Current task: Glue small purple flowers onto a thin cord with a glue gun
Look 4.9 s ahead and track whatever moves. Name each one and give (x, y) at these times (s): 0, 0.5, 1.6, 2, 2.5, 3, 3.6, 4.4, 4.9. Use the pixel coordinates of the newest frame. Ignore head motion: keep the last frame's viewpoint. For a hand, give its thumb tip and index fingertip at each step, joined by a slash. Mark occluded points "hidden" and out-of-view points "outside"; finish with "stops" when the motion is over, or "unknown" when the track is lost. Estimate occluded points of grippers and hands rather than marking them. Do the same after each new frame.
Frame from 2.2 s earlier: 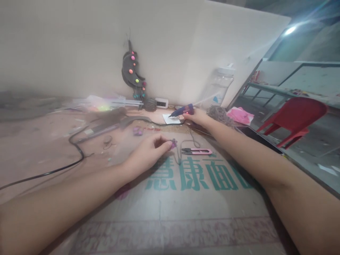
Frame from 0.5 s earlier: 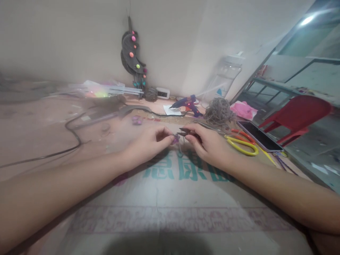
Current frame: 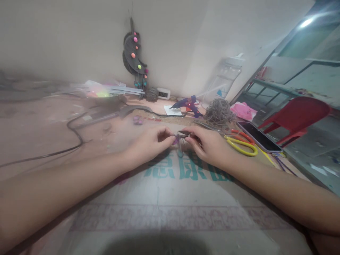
purple flower on a thin cord: (176, 140) (177, 140) (180, 138) (179, 139) (180, 140) (180, 142) (179, 144) (179, 141) (178, 133)
left hand: (175, 138)/(173, 143) (176, 138)/(173, 144) (179, 140)/(176, 142) (175, 131)/(178, 132) (180, 139)/(178, 144) (178, 137)/(174, 145) (175, 134)/(175, 143) (178, 140)/(176, 146) (178, 136)/(174, 140)
right hand: (188, 138)/(182, 132) (187, 138)/(183, 132) (182, 137)/(179, 141) (182, 139)/(182, 144) (182, 141)/(181, 146) (182, 138)/(180, 145) (182, 142)/(182, 146) (182, 140)/(182, 144) (184, 135)/(183, 133)

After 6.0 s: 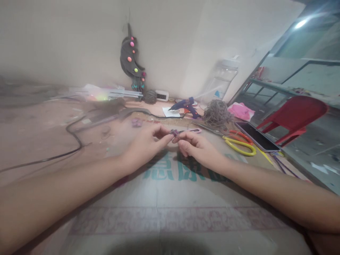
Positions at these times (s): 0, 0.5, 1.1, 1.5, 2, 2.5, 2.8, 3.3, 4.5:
purple flower on a thin cord: (174, 132) (175, 133) (177, 135) (178, 134) (178, 136) stops
right hand: (176, 143)/(176, 145) (179, 139)/(183, 144) (176, 141)/(174, 145) (178, 138)/(179, 140) (177, 140)/(178, 142) (176, 141)/(179, 142) (176, 140)/(178, 142) (174, 143)/(176, 144) (177, 141)/(180, 143)

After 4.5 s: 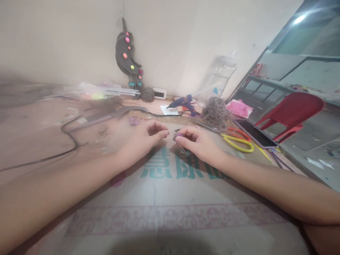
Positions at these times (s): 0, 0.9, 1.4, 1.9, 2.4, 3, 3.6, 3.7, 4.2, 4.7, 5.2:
purple flower on a thin cord: (176, 136) (178, 135) (178, 134) (180, 130) (175, 136) stops
left hand: (170, 132)/(166, 134) (167, 133)/(168, 131) (171, 140)/(175, 141) (169, 148)/(179, 139) (175, 137)/(173, 140) (174, 135)/(173, 141) (173, 134)/(170, 141) (173, 134)/(169, 141) (173, 135)/(171, 140) (174, 136)/(170, 142) (174, 135)/(169, 143)
right hand: (175, 139)/(178, 141) (175, 137)/(179, 139) (174, 137)/(179, 141) (181, 129)/(184, 134) (175, 137)/(175, 140) (181, 129)/(176, 127) (185, 126)/(187, 128) (186, 126)/(189, 124) (190, 124)/(189, 121) (189, 128)/(186, 124) (189, 123)/(186, 124)

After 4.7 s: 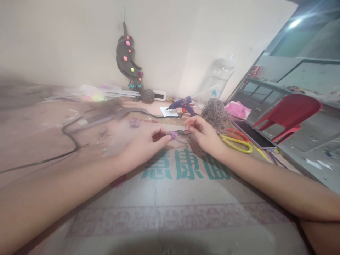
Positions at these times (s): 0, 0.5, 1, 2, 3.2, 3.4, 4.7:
purple flower on a thin cord: (174, 135) (174, 135) (171, 131) (173, 132) (167, 126) (167, 127) (154, 114)
left hand: (174, 137)/(170, 143) (174, 136)/(169, 144) (171, 132)/(168, 139) (175, 133)/(171, 140) (165, 128)/(164, 132) (165, 127)/(165, 131) (154, 115)/(155, 121)
right hand: (189, 129)/(186, 125) (189, 124)/(185, 125) (184, 133)/(182, 133) (176, 143)/(176, 148) (185, 141)/(177, 141) (184, 142)/(176, 142) (175, 144)/(168, 133)

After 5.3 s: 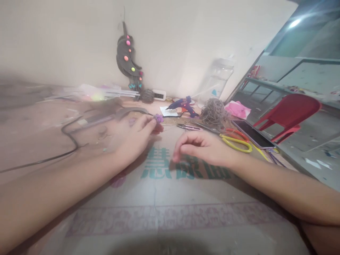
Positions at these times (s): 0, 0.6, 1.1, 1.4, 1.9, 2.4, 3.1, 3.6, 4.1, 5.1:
blue hot glue gun: (181, 103) (181, 103) (181, 103) (181, 103) (181, 103) (181, 103) (181, 103) (182, 103) (188, 98) (202, 134)
purple flower on a thin cord: (158, 118) (162, 123) (164, 125) (165, 125) (165, 125) (165, 126) (166, 126) (167, 128) (167, 128) (170, 132)
left hand: (158, 119)/(159, 127) (161, 124)/(159, 129) (162, 125)/(161, 131) (163, 126)/(162, 131) (164, 126)/(163, 131) (164, 127)/(162, 132) (165, 127)/(162, 133) (165, 128)/(163, 132) (165, 128)/(164, 133) (167, 132)/(165, 138)
right hand: (178, 147)/(175, 155) (178, 140)/(178, 139) (178, 139)/(178, 139) (182, 141)/(178, 139) (179, 138)/(177, 137) (181, 135)/(178, 135) (192, 114)/(191, 111) (184, 114)/(184, 109) (186, 107)/(188, 109) (193, 141)/(196, 141)

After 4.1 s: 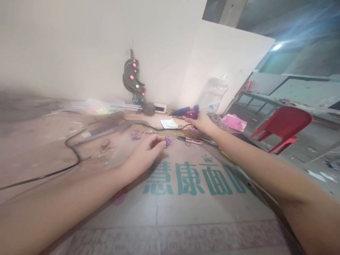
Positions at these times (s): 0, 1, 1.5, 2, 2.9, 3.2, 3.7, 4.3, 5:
blue hot glue gun: (188, 112) (203, 148) (201, 150) stops
left hand: (166, 142)/(165, 146) (169, 145)/(167, 151) stops
right hand: (186, 120)/(188, 122) (193, 154)/(197, 154) (192, 156)/(197, 156) (191, 157)/(198, 156) stops

